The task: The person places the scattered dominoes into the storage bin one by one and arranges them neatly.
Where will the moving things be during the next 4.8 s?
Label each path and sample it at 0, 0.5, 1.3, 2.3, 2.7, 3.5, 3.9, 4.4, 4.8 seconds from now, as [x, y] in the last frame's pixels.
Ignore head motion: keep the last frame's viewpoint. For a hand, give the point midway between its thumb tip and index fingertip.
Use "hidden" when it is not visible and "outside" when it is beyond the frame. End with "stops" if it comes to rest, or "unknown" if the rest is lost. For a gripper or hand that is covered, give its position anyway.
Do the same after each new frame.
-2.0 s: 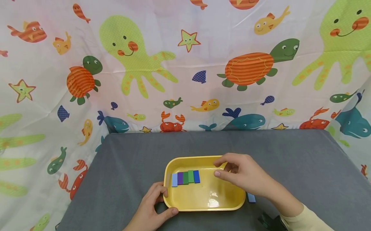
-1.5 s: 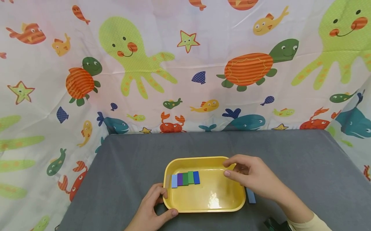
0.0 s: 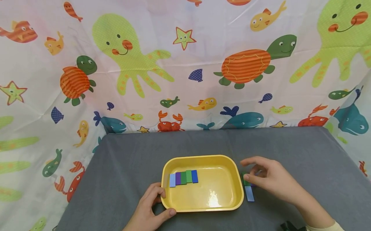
purple domino: hidden [253, 178] [253, 178] [253, 179] [253, 178] [255, 177] [255, 175] [255, 173] [254, 171]
right hand: [242, 169] [246, 171] [251, 175] [251, 178] [251, 177] [252, 175] [253, 175] [254, 173] [253, 170]

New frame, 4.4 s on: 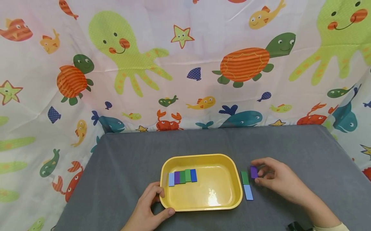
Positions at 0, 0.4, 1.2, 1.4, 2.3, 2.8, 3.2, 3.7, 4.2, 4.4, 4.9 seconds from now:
purple domino: [254, 172] [253, 169] [248, 163] [244, 162] [224, 162] [217, 162] [211, 162] [205, 164] [201, 166] [200, 168] [200, 171]
right hand: [252, 171] [252, 169] [246, 162] [242, 162] [224, 163] [217, 163] [211, 163] [205, 165] [201, 167] [200, 169] [200, 171]

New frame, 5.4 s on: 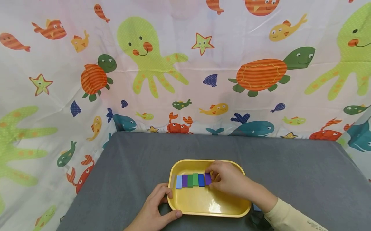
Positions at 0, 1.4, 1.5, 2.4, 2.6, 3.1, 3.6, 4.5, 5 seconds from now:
right hand: [209, 179] [207, 180] [207, 179] [211, 177] [212, 176] [215, 175] [219, 175] [229, 173] [236, 174]

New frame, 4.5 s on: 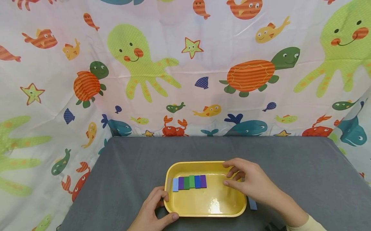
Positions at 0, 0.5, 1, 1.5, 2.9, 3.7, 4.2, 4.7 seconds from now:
right hand: [223, 173] [230, 174] [237, 175] [245, 180] [252, 198] [253, 201] [251, 202] [250, 205]

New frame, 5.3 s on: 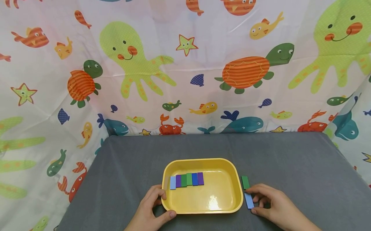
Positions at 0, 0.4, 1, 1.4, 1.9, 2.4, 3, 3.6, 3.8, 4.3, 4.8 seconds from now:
light blue domino: [249, 201] [250, 200] [250, 196] [252, 190] [252, 182] [249, 173] [241, 172] [224, 167] [219, 167] [209, 167] [206, 168]
right hand: [246, 200] [247, 200] [249, 195] [250, 190] [251, 182] [248, 173] [240, 173] [224, 169] [219, 168] [210, 167] [207, 168]

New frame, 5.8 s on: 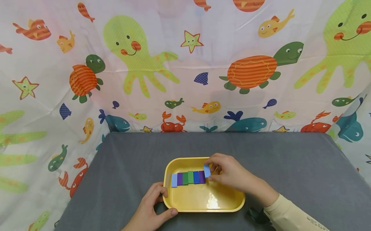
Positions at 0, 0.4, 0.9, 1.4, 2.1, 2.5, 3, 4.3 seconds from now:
light blue domino: [207, 171] [207, 174] [209, 176] stops
right hand: [208, 172] [208, 174] [209, 176] [210, 176] [208, 176] [208, 174] [224, 166] [249, 181]

